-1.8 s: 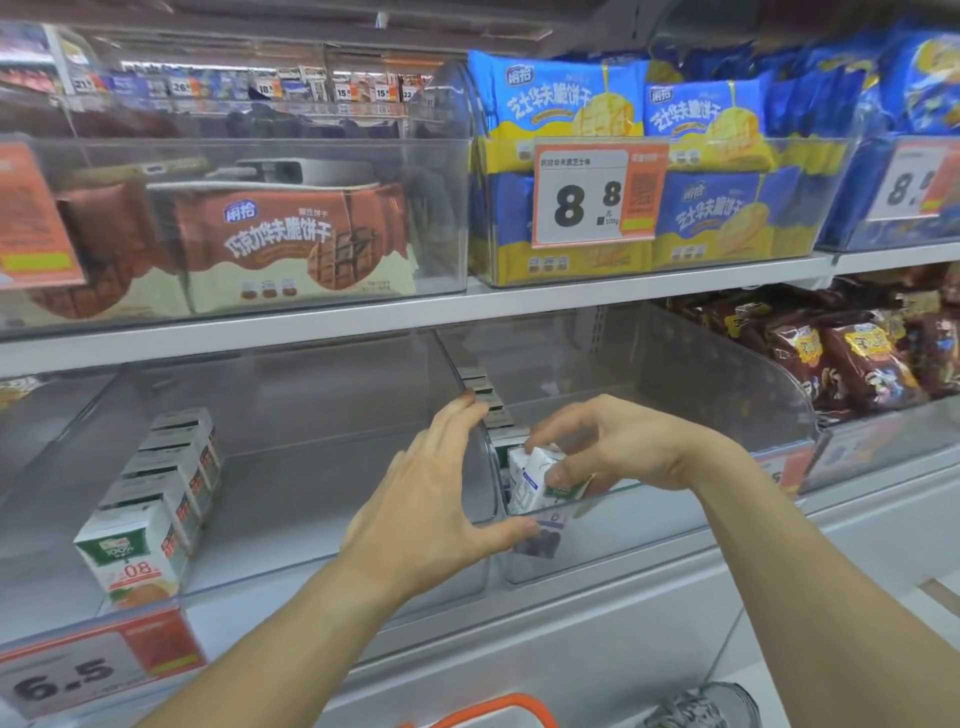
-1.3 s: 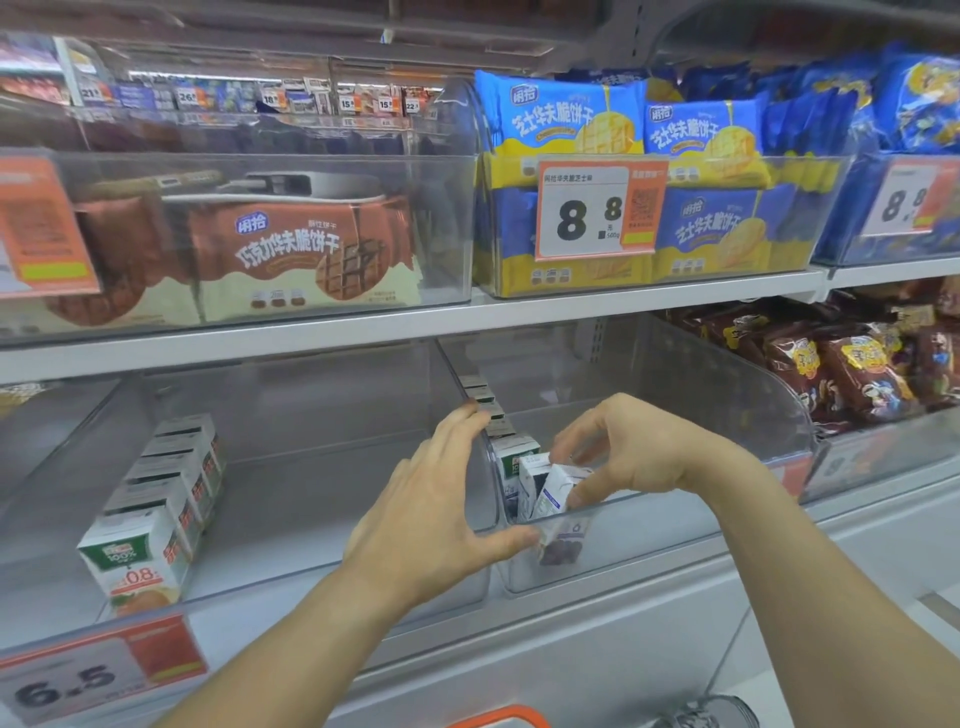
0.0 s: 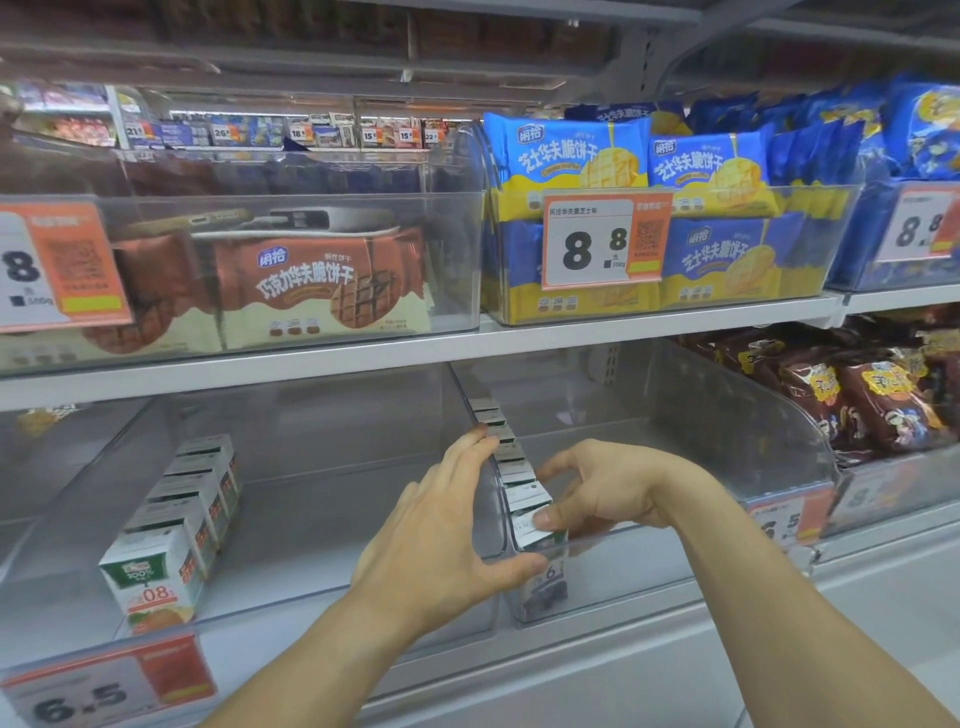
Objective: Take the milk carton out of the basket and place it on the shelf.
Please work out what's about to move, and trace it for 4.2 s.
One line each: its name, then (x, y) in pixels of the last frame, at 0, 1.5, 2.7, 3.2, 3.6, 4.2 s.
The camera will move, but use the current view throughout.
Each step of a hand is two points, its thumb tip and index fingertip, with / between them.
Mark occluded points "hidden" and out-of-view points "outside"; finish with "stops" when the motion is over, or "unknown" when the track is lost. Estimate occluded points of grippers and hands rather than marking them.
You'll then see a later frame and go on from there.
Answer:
left hand: (550, 561)/(501, 427) outside outside outside outside outside
right hand: (536, 529)/(523, 493) outside outside outside/(159, 711) outside outside

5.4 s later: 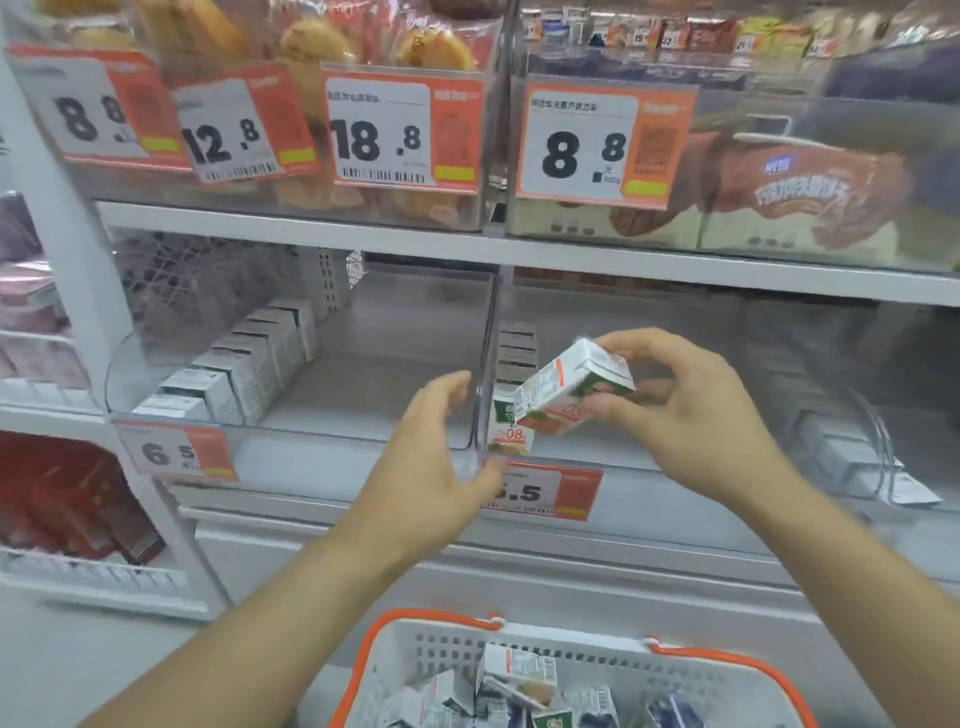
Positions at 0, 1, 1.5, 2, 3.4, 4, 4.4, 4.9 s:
orange juice carton: (571, 387) (513, 425) stops
purple grape juice carton: hidden hidden outside outside outside (865, 376) (841, 375) (841, 375)
orange juice carton: hidden hidden outside outside (829, 609) (832, 513) (808, 505) (782, 556)
left hand: (507, 459)/(478, 375) (544, 524)/(551, 516) outside outside (958, 618)/(847, 576) (907, 513)/(837, 485) (897, 498)/(811, 469) (858, 620)/(814, 523)
right hand: (585, 405)/(588, 355) (601, 473)/(599, 468) outside outside outside (842, 375)/(854, 354) (865, 373)/(853, 350) (853, 552)/(812, 514)

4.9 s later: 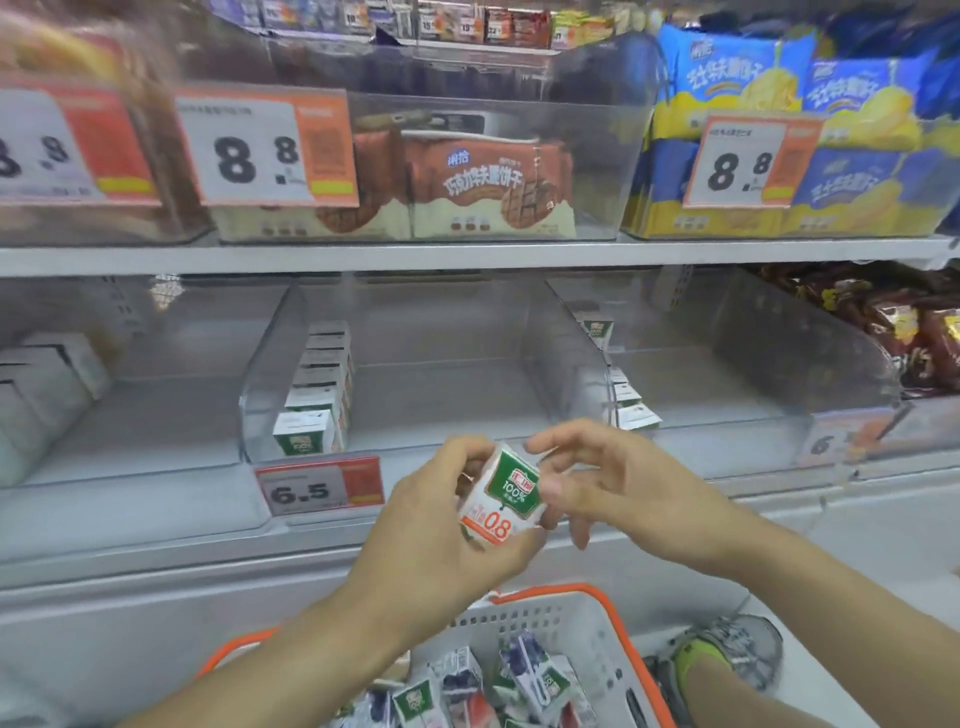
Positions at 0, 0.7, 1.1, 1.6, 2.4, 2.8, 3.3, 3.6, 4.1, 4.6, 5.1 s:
orange juice carton: (502, 498) (256, 495) (306, 413) (284, 414) (292, 455) (298, 448) stops
orange juice carton: (356, 667) (356, 667) (356, 667) (356, 667) (356, 667) (356, 667) (356, 667) (356, 667) (356, 667) (364, 664) (355, 706)
left hand: (548, 537)/(516, 465) (259, 566)/(231, 469) (241, 520)/(218, 437) (258, 509)/(235, 436) (260, 509)/(237, 444) (281, 538)/(281, 507) outside outside outside/(365, 716) outside/(246, 721) outside
right hand: (536, 483)/(530, 456) (289, 492)/(309, 452) (326, 431)/(313, 391) (285, 412)/(277, 378) (299, 444)/(301, 449) (372, 490)/(355, 492) (409, 714)/(398, 690) outside (340, 697)/(357, 660) (374, 685)/(371, 633) (353, 720)/(368, 655)

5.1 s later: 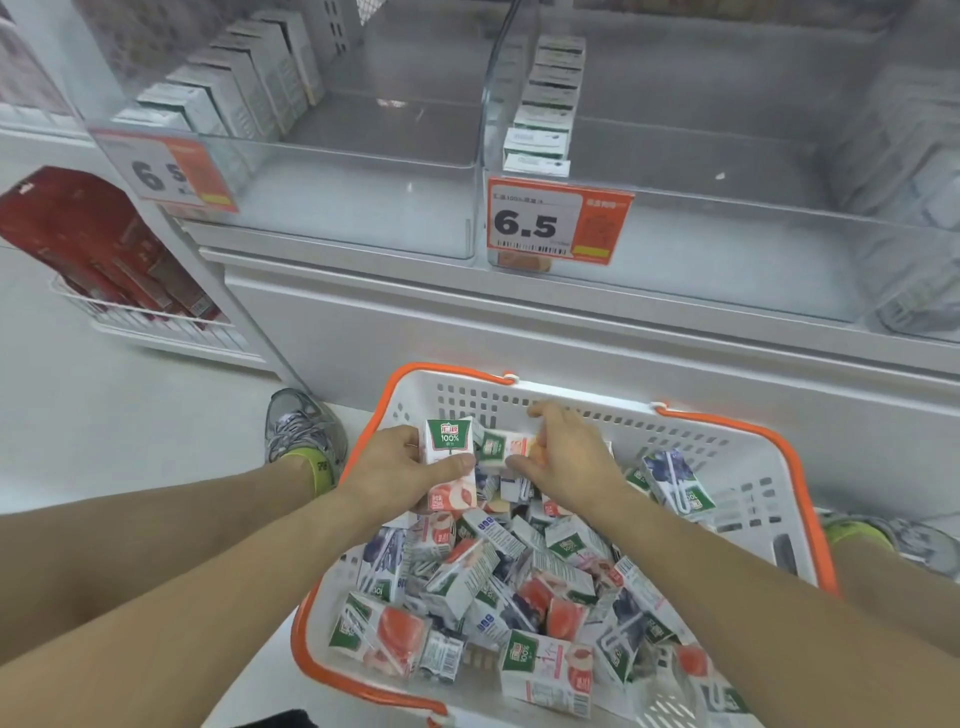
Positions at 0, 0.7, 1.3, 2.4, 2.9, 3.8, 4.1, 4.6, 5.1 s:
pink peach juice carton: (449, 464) (449, 443) (488, 379) (473, 230) (444, 271) (334, 59) (322, 64) stops
orange juice carton: (507, 449) (512, 460) (561, 401) (607, 86) stops
left hand: (472, 461)/(459, 448) (476, 439)/(453, 421) (536, 419)/(501, 348) (530, 259)/(506, 213) (485, 279)/(462, 246) (227, 162)/(184, 122) (221, 137)/(191, 127) (323, 194)/(319, 199) (441, 541)/(442, 503)
right hand: (509, 456)/(527, 415) (513, 462)/(524, 455) (567, 417)/(563, 393) (604, 91)/(635, 49) (504, 203)/(508, 159) (330, 41)/(345, 12) (331, 53)/(353, 22) (340, 128)/(325, 99) (542, 541)/(532, 526)

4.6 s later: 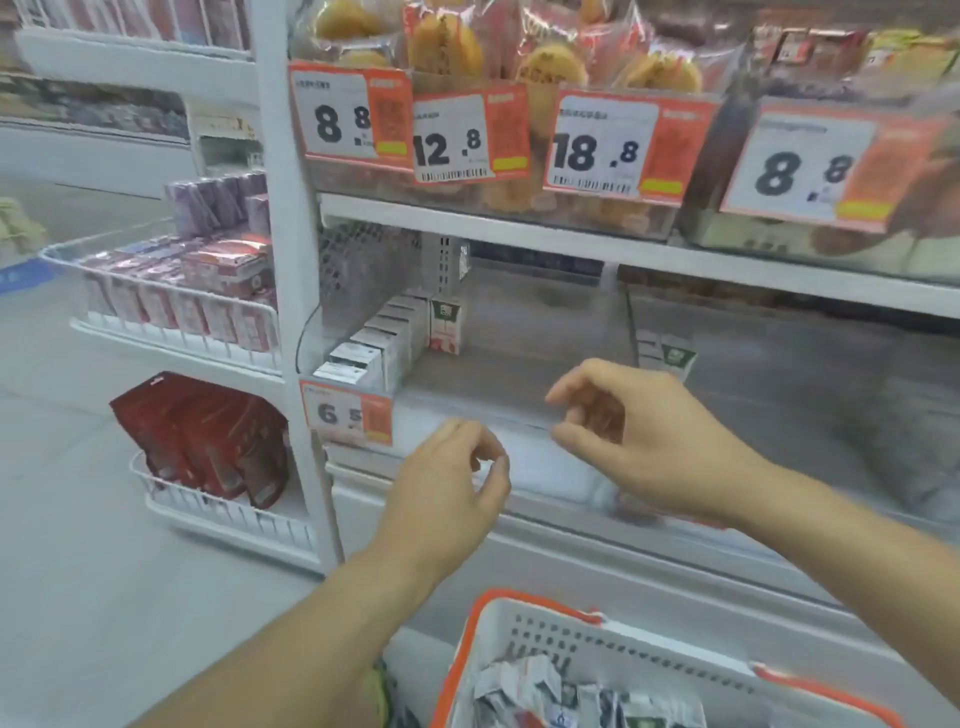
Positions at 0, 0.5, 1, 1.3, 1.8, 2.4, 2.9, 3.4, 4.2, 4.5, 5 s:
pink peach juice carton: outside outside outside outside outside (730, 620) (698, 639) (725, 672) (729, 676) (705, 709) outside
pink peach juice carton: outside outside outside outside outside (813, 661) (784, 675) (793, 700) (787, 723) outside outside
left hand: (500, 461)/(497, 465) outside outside outside outside (758, 603)/(708, 602) (692, 676)/(654, 578) (759, 679)/(707, 588) (815, 675)/(755, 601) (782, 723)/(752, 608) outside/(813, 697)
right hand: (553, 434)/(548, 415) outside outside outside outside (826, 638)/(789, 649) (806, 650)/(748, 619) (806, 676)/(766, 636) (832, 711)/(770, 671) outside/(767, 618) outside/(762, 685)

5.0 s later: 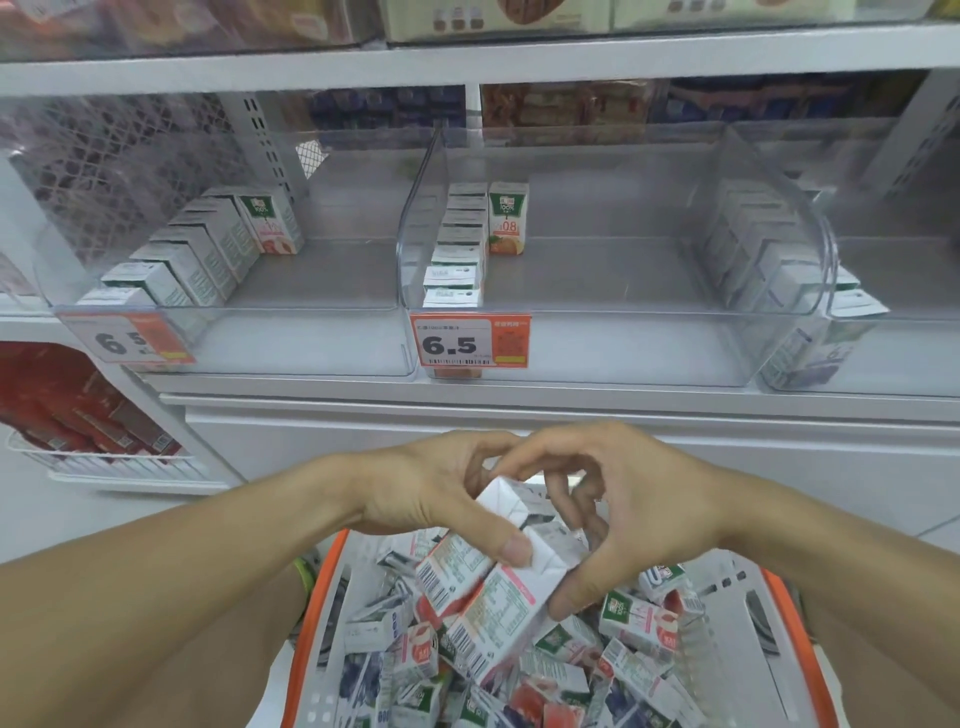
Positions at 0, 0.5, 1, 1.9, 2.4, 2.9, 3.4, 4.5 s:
pink peach juice carton: (473, 548) (522, 417) (271, 257) (250, 221) stops
pink peach juice carton: (510, 603) (554, 459) (290, 320) (247, 246) stops
pink peach juice carton: outside outside outside outside outside outside outside (529, 651)
left hand: (521, 563)/(564, 486) (541, 521)/(529, 418) (210, 343)/(186, 239) (208, 311)/(184, 304) (225, 298)/(220, 289) (492, 684)/(484, 647) outside outside/(448, 701)
right hand: (558, 609)/(495, 487) (570, 462)/(559, 379) (295, 347)/(302, 257) (237, 258)/(251, 200) (210, 270)/(254, 295) (556, 662)/(570, 652) outside (528, 670)/(532, 626)

